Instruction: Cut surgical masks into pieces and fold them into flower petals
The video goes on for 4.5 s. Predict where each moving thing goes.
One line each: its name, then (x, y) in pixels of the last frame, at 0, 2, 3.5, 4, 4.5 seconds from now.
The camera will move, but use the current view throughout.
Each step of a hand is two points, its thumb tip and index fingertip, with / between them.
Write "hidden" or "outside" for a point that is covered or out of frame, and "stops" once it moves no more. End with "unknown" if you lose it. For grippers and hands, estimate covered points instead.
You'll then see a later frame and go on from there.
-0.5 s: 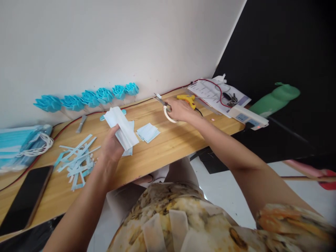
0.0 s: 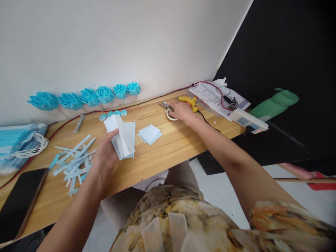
trimmed blue and white mask sheet: (118, 136) hidden (146, 106) (156, 104) (164, 103)
right hand: (170, 111)/(170, 107) (171, 110)/(172, 105) (149, 101)/(150, 102) unknown

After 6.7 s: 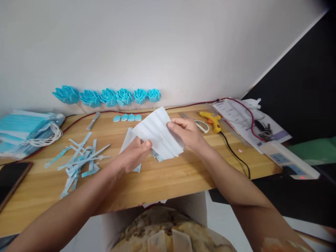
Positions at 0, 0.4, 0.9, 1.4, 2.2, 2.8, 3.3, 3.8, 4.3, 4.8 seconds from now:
trimmed blue and white mask sheet: (159, 134) (151, 129) (149, 130) (150, 130) (149, 132) (148, 131) (149, 130) (148, 130) (144, 134) (148, 147)
right hand: (166, 123)/(172, 134) (164, 121)/(165, 131) (161, 124)/(162, 130) (164, 124)/(161, 124) (159, 129)/(158, 117) (160, 126)/(164, 131) (160, 126)/(160, 124) (160, 127)/(158, 120) (154, 140)/(152, 120) (159, 132)/(150, 123)

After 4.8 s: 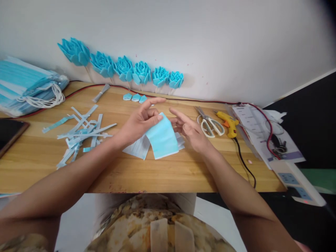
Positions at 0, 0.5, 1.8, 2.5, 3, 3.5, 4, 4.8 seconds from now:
trimmed blue and white mask sheet: (162, 137) (171, 127) (175, 116) (176, 118) (174, 117) (175, 119) (178, 121) (176, 119)
left hand: (167, 118)/(167, 102) (171, 122)/(171, 111) (163, 116)/(159, 121) (165, 116)/(161, 122) (164, 115)/(158, 120) (168, 119)/(162, 124) (171, 122)/(166, 129) (161, 125)/(169, 128)
right hand: (182, 123)/(168, 110) (175, 122)/(174, 125) (190, 110)/(187, 109) (194, 109)/(193, 119) (190, 112)/(190, 118) (195, 109)/(195, 122) (196, 107)/(193, 118) (192, 111)/(188, 110)

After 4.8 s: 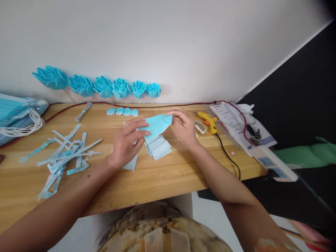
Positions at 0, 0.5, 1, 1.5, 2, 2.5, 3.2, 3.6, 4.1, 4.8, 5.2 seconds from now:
trimmed blue and white mask sheet: (156, 126) (159, 128) (161, 130) (162, 130) (159, 127) (160, 130) (161, 133) (158, 131) (159, 130) (161, 134) (159, 129)
left hand: (143, 134)/(150, 136) (150, 132)/(145, 135) (155, 138)/(148, 142) (155, 137)/(148, 143) (148, 130)/(142, 132) (152, 133)/(148, 136) (157, 139)/(152, 141) (150, 131)/(146, 133) (151, 133)/(152, 130) (159, 142)/(154, 149) (153, 131)/(149, 137)
right hand: (170, 117)/(166, 116) (173, 114)/(169, 117) (174, 113)/(172, 119) (175, 111)/(176, 121) (178, 112)/(176, 121) (175, 113)/(174, 121) (173, 114)/(171, 122) (173, 115)/(171, 121) (170, 114)/(177, 126) (167, 116)/(173, 127) (171, 114)/(176, 125)

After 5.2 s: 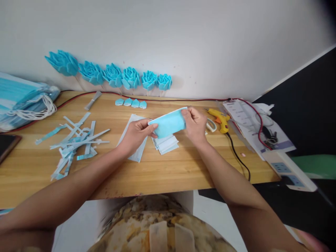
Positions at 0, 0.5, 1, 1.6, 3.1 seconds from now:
trimmed blue and white mask sheet: (169, 123) (168, 123) (167, 121) (171, 135) (170, 128)
left hand: (163, 124)/(157, 130) (162, 124)/(154, 131) (157, 121)/(155, 128) (169, 145)/(161, 150) (164, 135)/(154, 135)
right hand: (182, 108)/(187, 120) (184, 107)/(188, 120) (185, 106)/(188, 120) (172, 115)/(178, 126) (181, 110)/(178, 115)

